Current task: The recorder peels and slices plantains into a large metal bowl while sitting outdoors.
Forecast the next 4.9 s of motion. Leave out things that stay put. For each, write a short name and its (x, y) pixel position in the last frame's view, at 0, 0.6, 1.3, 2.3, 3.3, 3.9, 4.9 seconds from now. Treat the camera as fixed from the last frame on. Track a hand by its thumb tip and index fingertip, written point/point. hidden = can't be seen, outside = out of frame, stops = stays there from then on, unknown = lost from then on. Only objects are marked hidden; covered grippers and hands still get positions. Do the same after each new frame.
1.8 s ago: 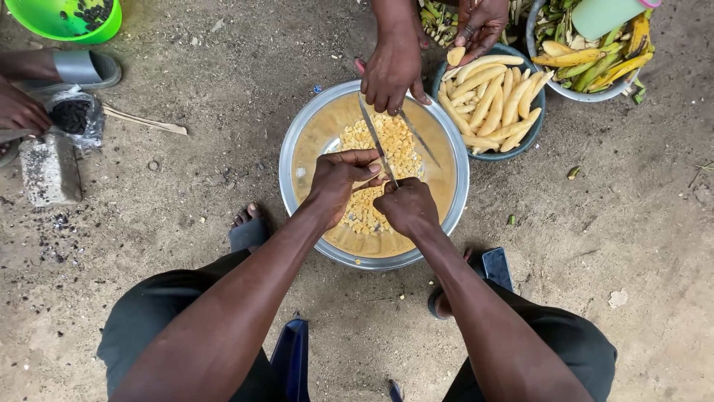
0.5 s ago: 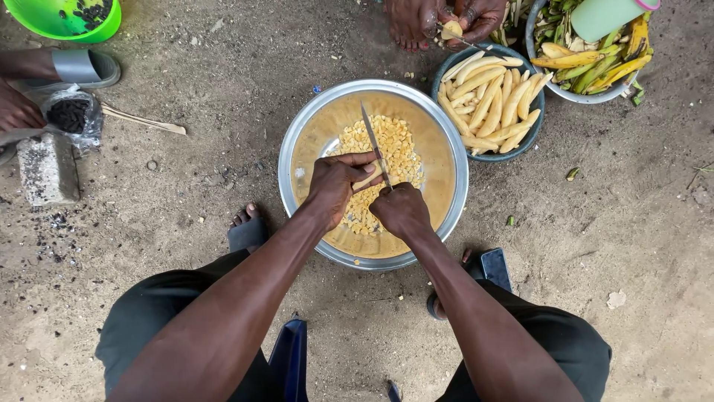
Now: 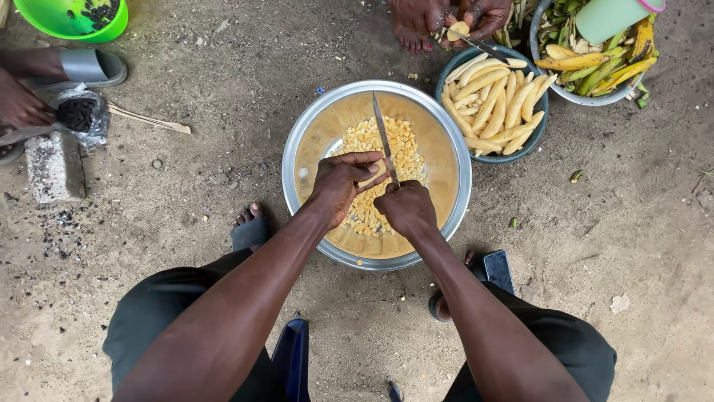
kitchen knife with black handle: (389, 156) (383, 160) (381, 164) (385, 171) (376, 159) (375, 157) (382, 160)
small peeled plantain piece: (374, 174) (375, 176) (372, 164) (367, 159) (368, 146) (374, 142) (371, 139)
left hand: (373, 170)/(382, 157) (378, 169)/(388, 156) (372, 170)/(381, 151) (359, 154)/(365, 151) (357, 130)/(378, 136) (359, 130)/(385, 137) (362, 130)/(378, 125)
right hand: (382, 205)/(392, 215) (377, 204)/(384, 215) (376, 204)/(385, 219) (374, 189)/(391, 184) (374, 187)/(380, 187) (376, 192)/(384, 166) (379, 190)/(388, 194)

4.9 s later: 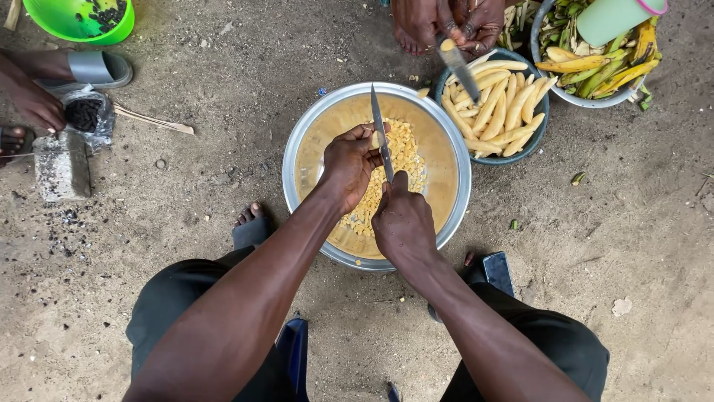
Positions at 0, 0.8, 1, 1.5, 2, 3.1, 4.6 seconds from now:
kitchen knife with black handle: (386, 161) (378, 161) (385, 162) (395, 172) (385, 163) stops
small peeled plantain piece: (376, 140) (375, 144) (375, 143) (379, 144) (372, 145) (371, 155) (371, 160)
left hand: (367, 131)/(382, 127) (362, 135)/(383, 131) (365, 136)/(375, 131) (376, 137)/(384, 129) (365, 143)/(373, 130) (363, 150)/(376, 147) (366, 148)/(374, 146)
right hand: (383, 189)/(392, 194) (372, 188)/(384, 175) (383, 183)/(388, 184) (386, 179)/(382, 188) (389, 188)/(396, 189) (382, 194)/(390, 192) (381, 181)/(387, 180)

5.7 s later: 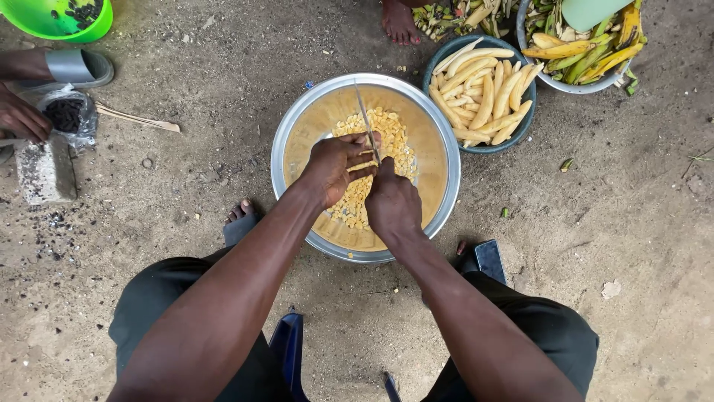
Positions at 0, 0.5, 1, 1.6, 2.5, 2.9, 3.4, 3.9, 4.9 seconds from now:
kitchen knife with black handle: (375, 153) (377, 161) (368, 158) (379, 158) (366, 159) (377, 168) (376, 161) (370, 158) (376, 163)
small peeled plantain piece: (367, 150) (366, 136) (363, 144) (362, 129) (360, 135) (362, 128) (365, 134) (364, 141) (363, 146)
left hand: (361, 142)/(374, 137) (360, 130)/(373, 128) (356, 132)/(372, 133) (351, 128)/(367, 121) (348, 130)/(367, 126) (356, 126)/(370, 113) (355, 130)/(364, 122) (352, 139)/(366, 130) (358, 137)/(367, 133)
right hand: (379, 184)/(383, 175) (371, 177)/(382, 177) (364, 184)/(376, 181) (374, 173)/(381, 178) (364, 182)/(369, 185) (363, 174)/(363, 193) (371, 180)/(381, 185) (368, 179)/(378, 182) (374, 185)/(383, 182)

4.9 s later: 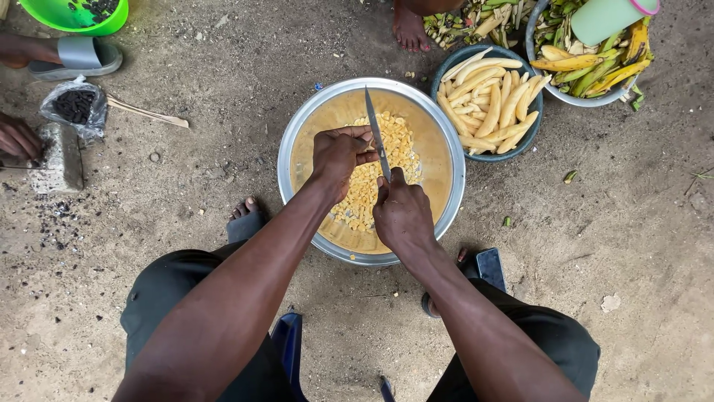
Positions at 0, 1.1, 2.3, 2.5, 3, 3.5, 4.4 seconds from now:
kitchen knife with black handle: (384, 163) (393, 165) (398, 163) (417, 164) (459, 184) (459, 170) (460, 140)
long whole peeled plantain: (453, 116) (453, 116) (453, 116) (453, 116) (443, 121) (447, 114) (364, 149)
left hand: (366, 137)/(376, 132) (355, 133)/(373, 128) (357, 165)/(356, 148) (376, 181)/(365, 165) (446, 113)/(456, 105) (453, 111)/(461, 96) (382, 123)/(385, 117)
right hand: (381, 184)/(391, 182) (385, 175)/(392, 179) (410, 194)/(409, 189) (421, 200)/(416, 204) (457, 226)/(472, 204) (406, 257)/(409, 250) (453, 158)/(461, 165)

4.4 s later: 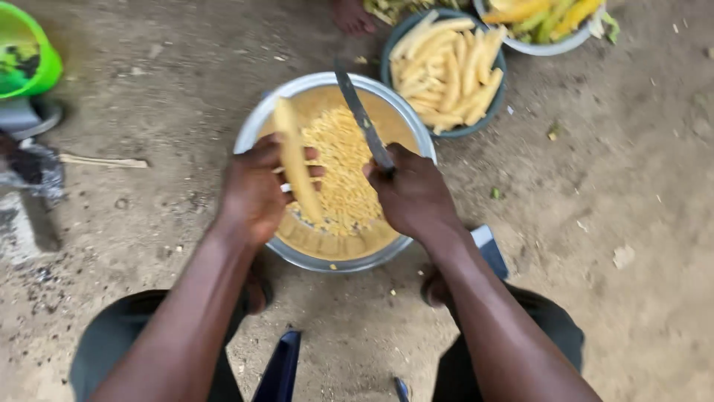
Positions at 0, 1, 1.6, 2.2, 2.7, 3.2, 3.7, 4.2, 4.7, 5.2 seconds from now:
kitchen knife with black handle: (373, 140) (286, 191) (302, 183) (334, 175) (323, 171) (311, 167) (310, 168) (293, 187) (293, 179) (299, 181)
long whole peeled plantain: (297, 160) (294, 134) (303, 127) (317, 125) (335, 130) (308, 125) (271, 101) (280, 115) (295, 113) (297, 113)
left hand: (281, 140)/(293, 129) (252, 112)/(278, 124) (245, 105)/(288, 112) (234, 97)/(296, 117) (266, 93)/(319, 105) (224, 89)/(279, 97) (222, 83)/(252, 89) (236, 88)/(254, 94) (246, 75)/(287, 92) (259, 80)/(293, 95)
right hand: (367, 161)/(382, 164) (303, 226)/(319, 230) (312, 218)/(325, 223) (329, 191)/(333, 194) (328, 172)/(342, 179) (303, 194)/(318, 195) (296, 210)/(325, 226) (281, 219)/(314, 234) (309, 203)/(319, 206) (320, 206)/(329, 210)

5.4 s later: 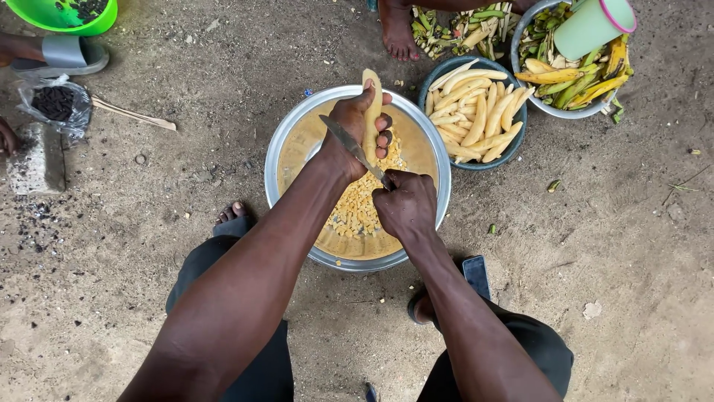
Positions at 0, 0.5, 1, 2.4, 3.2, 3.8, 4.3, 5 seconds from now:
kitchen knife with black handle: (370, 168) (370, 138) hidden (314, 173) (320, 178) (314, 176) stops
long whole peeled plantain: (371, 117) (382, 135) (376, 134) (307, 132) (318, 137) (312, 135) stops
smartphone: (474, 277) (474, 277) (474, 277) (466, 290) (471, 297) (467, 291) stops
left hand: (366, 79)/(386, 100) (371, 98)/(394, 114) (363, 94)/(383, 106) (305, 117)/(319, 128) (301, 119)/(330, 135) (297, 116)/(323, 133) (304, 116)/(323, 135) (303, 109)/(325, 132)
right hand: (385, 193)/(390, 196) (390, 185)/(395, 187) (374, 185)/(389, 160) (470, 313)/(483, 303) (442, 313)/(459, 303) (458, 321)/(467, 311) (449, 309)/(488, 301) (448, 310)/(481, 304)

